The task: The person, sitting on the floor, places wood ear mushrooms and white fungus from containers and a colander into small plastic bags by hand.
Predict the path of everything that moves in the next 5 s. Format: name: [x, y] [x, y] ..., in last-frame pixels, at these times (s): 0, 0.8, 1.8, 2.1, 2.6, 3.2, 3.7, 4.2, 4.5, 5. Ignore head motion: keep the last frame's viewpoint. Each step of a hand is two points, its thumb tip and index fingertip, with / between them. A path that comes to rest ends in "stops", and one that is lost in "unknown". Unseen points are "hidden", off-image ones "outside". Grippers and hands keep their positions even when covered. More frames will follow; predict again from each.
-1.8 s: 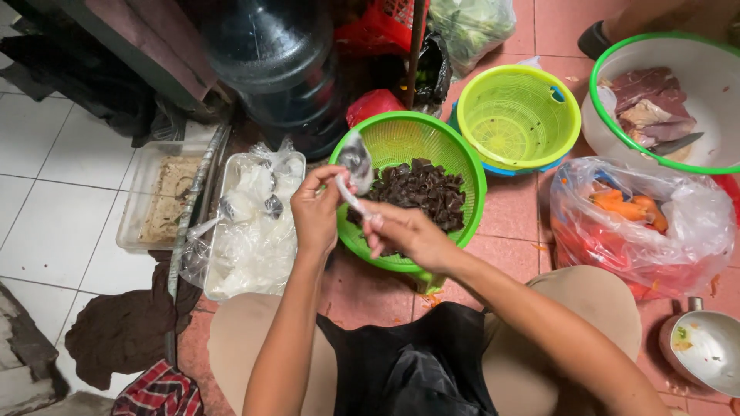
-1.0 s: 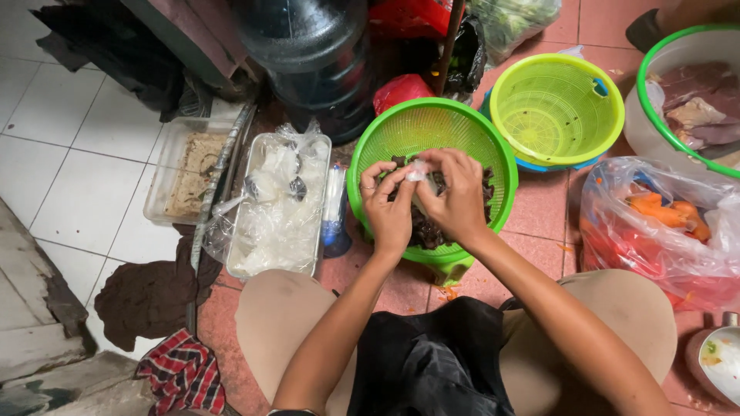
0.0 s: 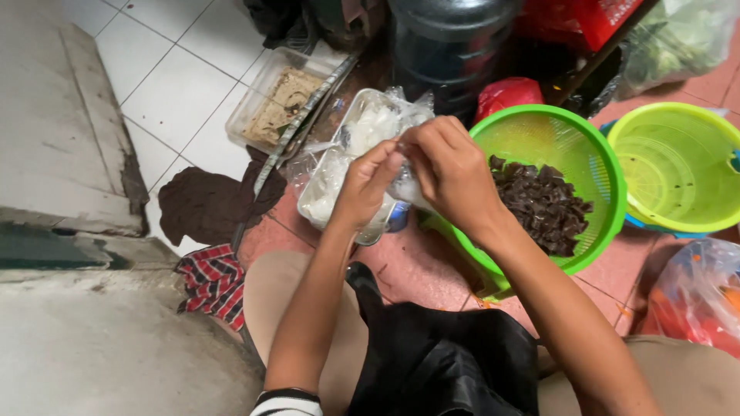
knotted small plastic bag of fungus: [405, 183] [345, 161] stops
small clear plastic bag with white fungus: hidden [280, 169] [511, 187] [520, 190] [515, 175] [478, 142] [476, 145] [479, 150] [477, 153] [512, 192]
handful of dark wood ear mushrooms: hidden hidden hidden hidden hidden hidden hidden hidden [506, 202] [535, 175]
left hand: [400, 155]/[414, 150] [287, 166]/[271, 169] [492, 161]/[489, 161] [506, 172]/[512, 175] [513, 160]/[533, 161] [461, 121]/[483, 122] [461, 125]/[481, 127] [464, 127]/[484, 130] [465, 131]/[483, 133] [501, 161]/[522, 164]
right hand: [413, 153]/[413, 140] [351, 168]/[345, 147] [538, 195]/[553, 194] [546, 184]/[551, 175] [540, 156]/[540, 147] [484, 229]/[479, 201] [486, 227]/[479, 206] [485, 230]/[476, 210] [498, 210]/[494, 200] [547, 176]/[540, 169]

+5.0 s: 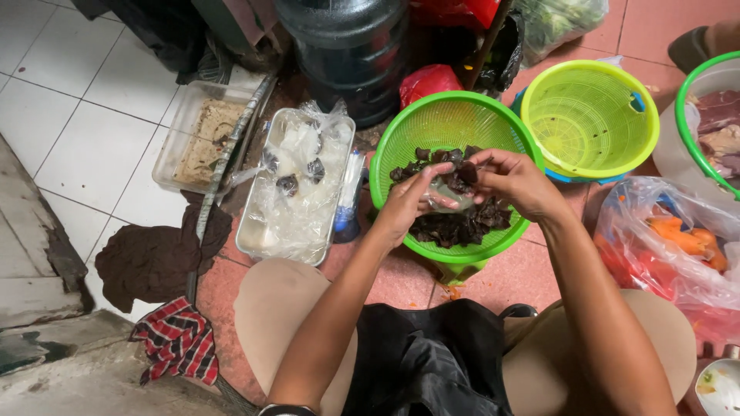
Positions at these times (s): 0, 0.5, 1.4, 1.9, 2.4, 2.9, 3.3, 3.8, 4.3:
small clear plastic bag with white fungus: [446, 196] [449, 192] [453, 188] [451, 178] [448, 186] [478, 212] [472, 176] [490, 170] [483, 185]
handful of dark wood ear mushrooms: [465, 176] [457, 184] [454, 186] [449, 184] [462, 200] [479, 220] [453, 176] [459, 192] [462, 201]
left hand: [428, 169]/[451, 167] [424, 172]/[448, 164] [416, 170]/[449, 171] [429, 175]/[437, 174] [440, 169]/[432, 158] [414, 163]/[411, 142] [455, 197]/[450, 147] [462, 194]/[464, 179] [446, 190]/[456, 175]
right hand: [476, 175]/[468, 168] [469, 184]/[459, 169] [491, 172]/[480, 159] [462, 173]/[467, 173] [462, 173]/[463, 159] [486, 177]/[486, 169] [494, 153]/[497, 152] [538, 130]/[542, 113] [536, 130]/[535, 121]

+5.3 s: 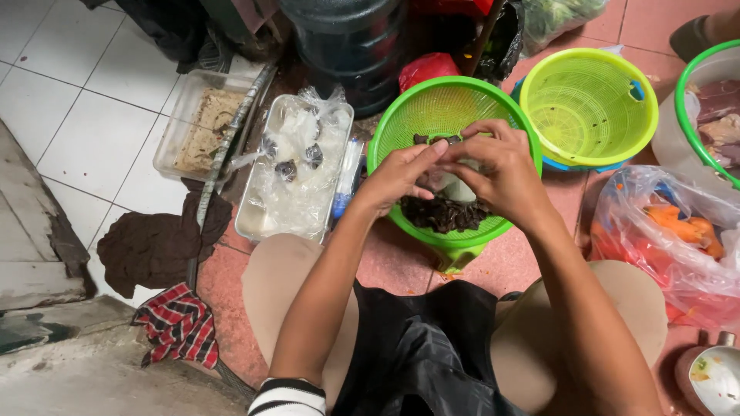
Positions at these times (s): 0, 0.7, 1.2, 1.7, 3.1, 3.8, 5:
small clear plastic bag with white fungus: [452, 181] [446, 189] [416, 141] [399, 150] [398, 146] [399, 148] [397, 156]
left hand: [439, 146]/[449, 156] [441, 177]/[448, 175] [393, 129]/[393, 124] [379, 120]/[379, 124] [375, 121]/[376, 125] [376, 124]/[376, 128] [379, 127]/[380, 131]
right hand: [452, 169]/[449, 154] [446, 174]/[446, 159] [457, 175]/[458, 164] [435, 214]/[435, 208] [440, 204]/[438, 201] [442, 205]/[436, 208] [463, 177]/[454, 171]

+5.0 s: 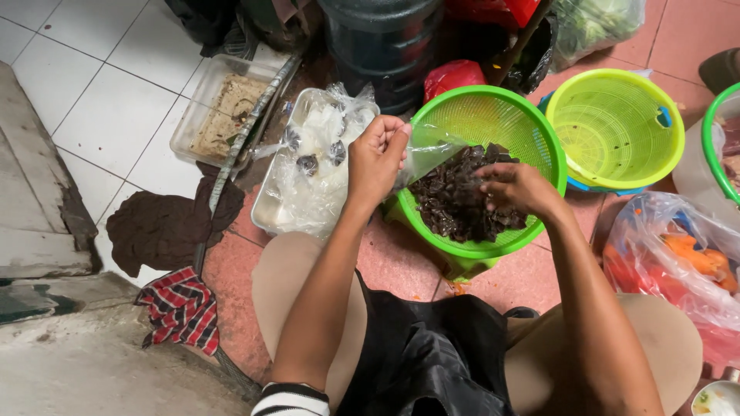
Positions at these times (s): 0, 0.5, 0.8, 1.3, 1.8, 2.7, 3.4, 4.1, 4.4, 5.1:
small clear plastic bag with white fungus: [423, 159] [434, 172] [433, 178] [458, 210] [436, 224] [471, 248] [475, 171] [436, 229] [395, 205] [269, 182]
left hand: [408, 129]/[407, 133] [429, 140]/[428, 144] [432, 143]/[431, 141] [476, 210]/[484, 191] [468, 189]/[465, 197] [475, 199]/[484, 191] [470, 170]/[468, 156] [434, 195]/[435, 190] [388, 178]/[397, 176] [161, 166]/[163, 148]
right hand: [484, 186]/[475, 179] [452, 155]/[450, 145] [450, 170]/[453, 148] [456, 182]/[468, 169] [481, 196]/[471, 152] [473, 207]/[464, 212] [477, 170]/[487, 148] [443, 209]/[439, 194] [396, 172]/[396, 168] [257, 162]/[253, 159]

